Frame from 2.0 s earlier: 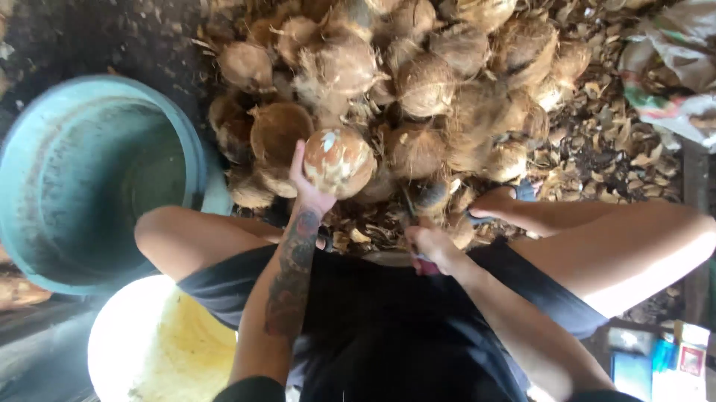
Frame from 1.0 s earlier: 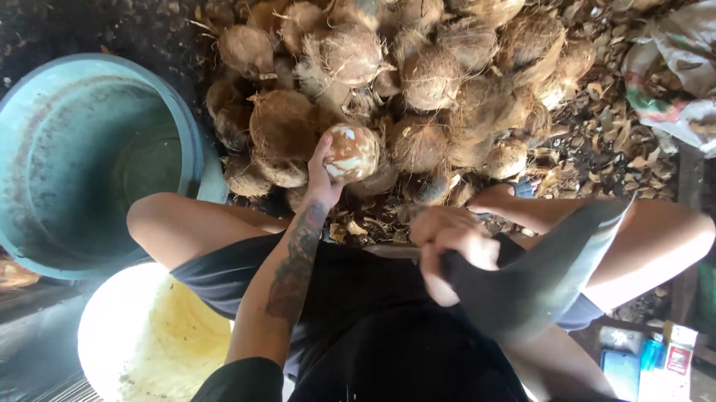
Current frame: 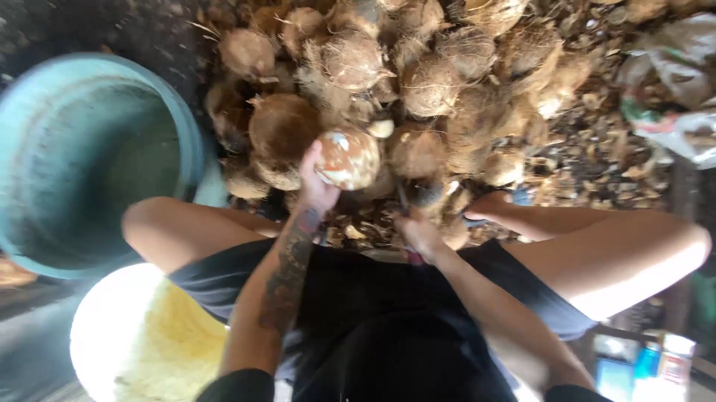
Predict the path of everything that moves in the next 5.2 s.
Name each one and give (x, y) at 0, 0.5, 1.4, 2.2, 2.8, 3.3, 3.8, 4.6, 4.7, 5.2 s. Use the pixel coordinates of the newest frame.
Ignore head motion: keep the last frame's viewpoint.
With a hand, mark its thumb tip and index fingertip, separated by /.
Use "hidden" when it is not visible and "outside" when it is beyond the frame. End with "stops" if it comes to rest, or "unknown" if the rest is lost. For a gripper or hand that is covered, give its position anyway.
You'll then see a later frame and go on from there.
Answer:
curved machete with pink handle: (404, 204) (414, 220) (396, 180) (386, 187) (518, 287) (472, 230) (395, 191) (396, 197) (390, 196) (476, 275)
left hand: (313, 133)/(334, 129) (320, 130)/(339, 138) (307, 135)/(339, 133) (313, 135)/(334, 133) (308, 134)/(339, 133) (305, 134)/(339, 132) (299, 133)/(323, 125) (321, 150)/(341, 133) (315, 144)/(338, 133) (333, 132)/(347, 133)
right hand: (396, 225)/(393, 229) (403, 241)/(405, 223) (402, 227)/(401, 224) (390, 231)/(388, 234) (412, 250)/(415, 235) (414, 247)/(421, 244) (399, 240)/(399, 238) (405, 239)/(404, 239) (405, 238)/(406, 230) (409, 236)/(407, 230)

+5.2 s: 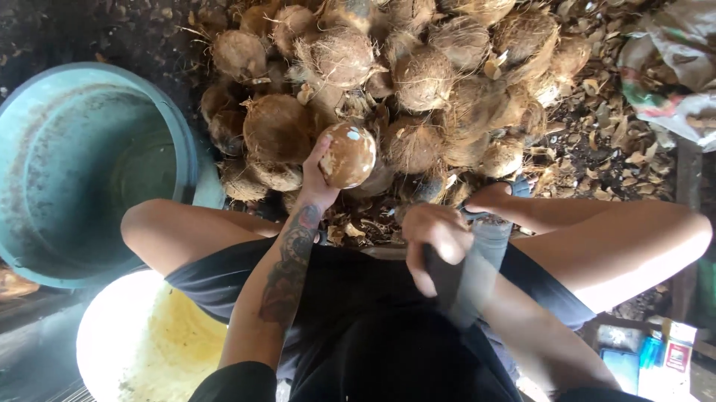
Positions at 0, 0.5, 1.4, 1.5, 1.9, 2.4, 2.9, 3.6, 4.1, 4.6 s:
shelled brown coconut with white patches: (346, 154) (345, 157) (343, 162) (337, 156) (337, 153) (347, 163) (345, 161) (344, 166) (342, 160) (357, 169)
curved machete with pink handle: (470, 274) (381, 192) (411, 192) (408, 188) (371, 195) (375, 197) (397, 185) (389, 177) (370, 194) (378, 201)
left hand: (328, 131)/(342, 133) (329, 136)/(343, 130) (318, 136)/(334, 131) (305, 132)/(328, 128) (295, 135)/(327, 130) (316, 137)/(339, 135) (311, 136)/(336, 133) (312, 146)/(340, 142) (308, 146)/(341, 139) (319, 141)/(354, 142)
right hand: (403, 235)/(402, 229) (394, 239)/(396, 235) (404, 224)/(401, 226) (402, 225)/(403, 228) (389, 229)/(385, 212) (396, 222)/(393, 211) (394, 215)/(391, 213) (382, 205)/(398, 194) (371, 220)/(391, 204) (375, 224)/(391, 201)

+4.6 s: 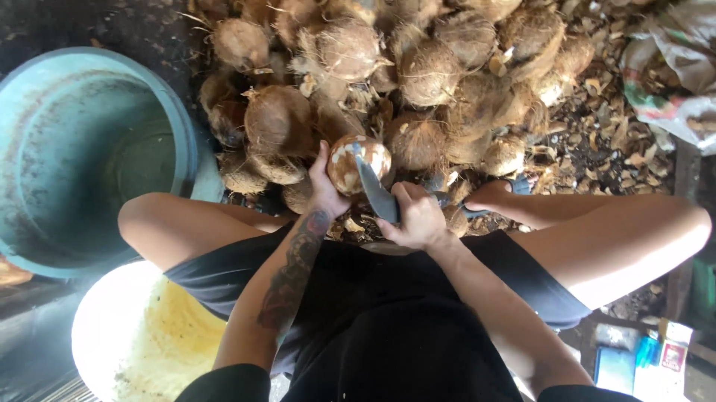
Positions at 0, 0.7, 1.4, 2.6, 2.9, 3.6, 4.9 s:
shelled brown coconut with white patches: (358, 165) (369, 171) (361, 165) (375, 169) (381, 177) (382, 181) (373, 190)
curved machete with pink handle: (379, 198) (425, 150) (397, 157) (389, 190) (413, 158) (400, 189) (397, 166)
left hand: (319, 136)/(354, 138) (341, 141)/(371, 145) (337, 147)/(361, 139) (364, 161)/(364, 136) (382, 183)/(382, 139) (386, 199)/(388, 150) (368, 187)/(378, 160)
right hand: (376, 221)/(392, 198) (417, 178)/(421, 164) (400, 183)/(408, 187) (385, 206)/(406, 194) (415, 174)/(421, 189) (397, 208)/(418, 207) (406, 190)/(395, 172)

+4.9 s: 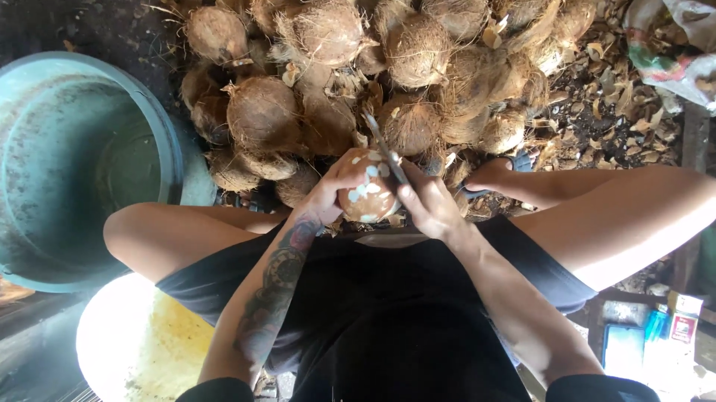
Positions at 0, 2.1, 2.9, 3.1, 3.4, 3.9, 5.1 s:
shelled brown coconut with white patches: (368, 186) (387, 189) (381, 171) (378, 167) (382, 163) (378, 173) (388, 178)
curved machete with pink handle: (392, 162) (432, 142) (387, 168) (384, 147) (389, 149) (392, 178) (421, 141)
left hand: (362, 184)/(372, 155) (402, 223)/(387, 148) (401, 186)/(372, 142) (399, 182)/(373, 137) (395, 188)/(375, 139) (393, 196)/(378, 150) (404, 182)/(396, 137)
right hand: (401, 188)/(390, 167) (432, 164)/(428, 145) (381, 184)/(402, 140) (381, 167)/(400, 150) (387, 157)/(399, 155) (392, 202)/(403, 144) (416, 156)/(401, 160)

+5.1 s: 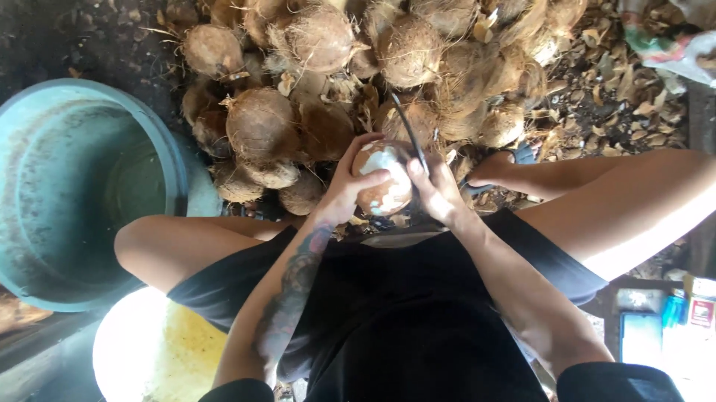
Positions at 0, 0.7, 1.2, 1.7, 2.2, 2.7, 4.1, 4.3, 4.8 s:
shelled brown coconut with white patches: (381, 179) (379, 178) (387, 203) (404, 210) (391, 206) (367, 178) (356, 189) stops
curved machete with pink handle: (412, 140) (395, 185) (484, 113) (542, 94) (519, 130) (473, 130) (406, 189) (404, 205) (409, 173)
left hand: (398, 181)/(387, 137) (395, 196)/(382, 149) (385, 207)/(372, 199) (400, 203)/(390, 213) (410, 212)/(388, 194) (345, 155)/(355, 139) (354, 149)/(361, 152) (350, 150)/(354, 155) (343, 148)/(349, 157)
right hand: (407, 155)/(394, 160) (391, 206)/(397, 147) (483, 140)/(473, 124) (512, 96)/(541, 72) (497, 125)/(518, 97) (460, 136)/(461, 115) (412, 206)/(432, 199) (413, 217)/(433, 206) (417, 187)/(438, 199)

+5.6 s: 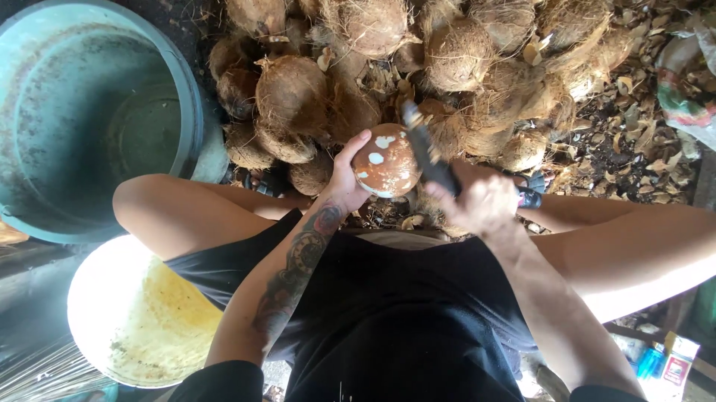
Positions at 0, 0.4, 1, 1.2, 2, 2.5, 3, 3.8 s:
shelled brown coconut with white patches: (387, 160) (389, 156) (388, 137) (390, 149) (400, 156) (396, 159) (402, 153) (388, 163)
curved machete with pink handle: (434, 165) (420, 199) (411, 167) (452, 120) (447, 141) (418, 159) (475, 126) (420, 171)
left hand: (365, 130)/(388, 129) (364, 124)/(390, 132) (363, 108)/(387, 117) (365, 116)/(390, 121) (367, 127)/(399, 125) (379, 125)/(407, 136) (376, 128)/(403, 131) (364, 145)/(392, 132)
right hand: (426, 192)/(448, 185) (412, 219)/(439, 193) (403, 182)/(435, 175) (443, 140)/(447, 157) (448, 157)/(431, 175) (417, 179)/(448, 124) (465, 139)/(476, 109) (422, 195)/(429, 139)

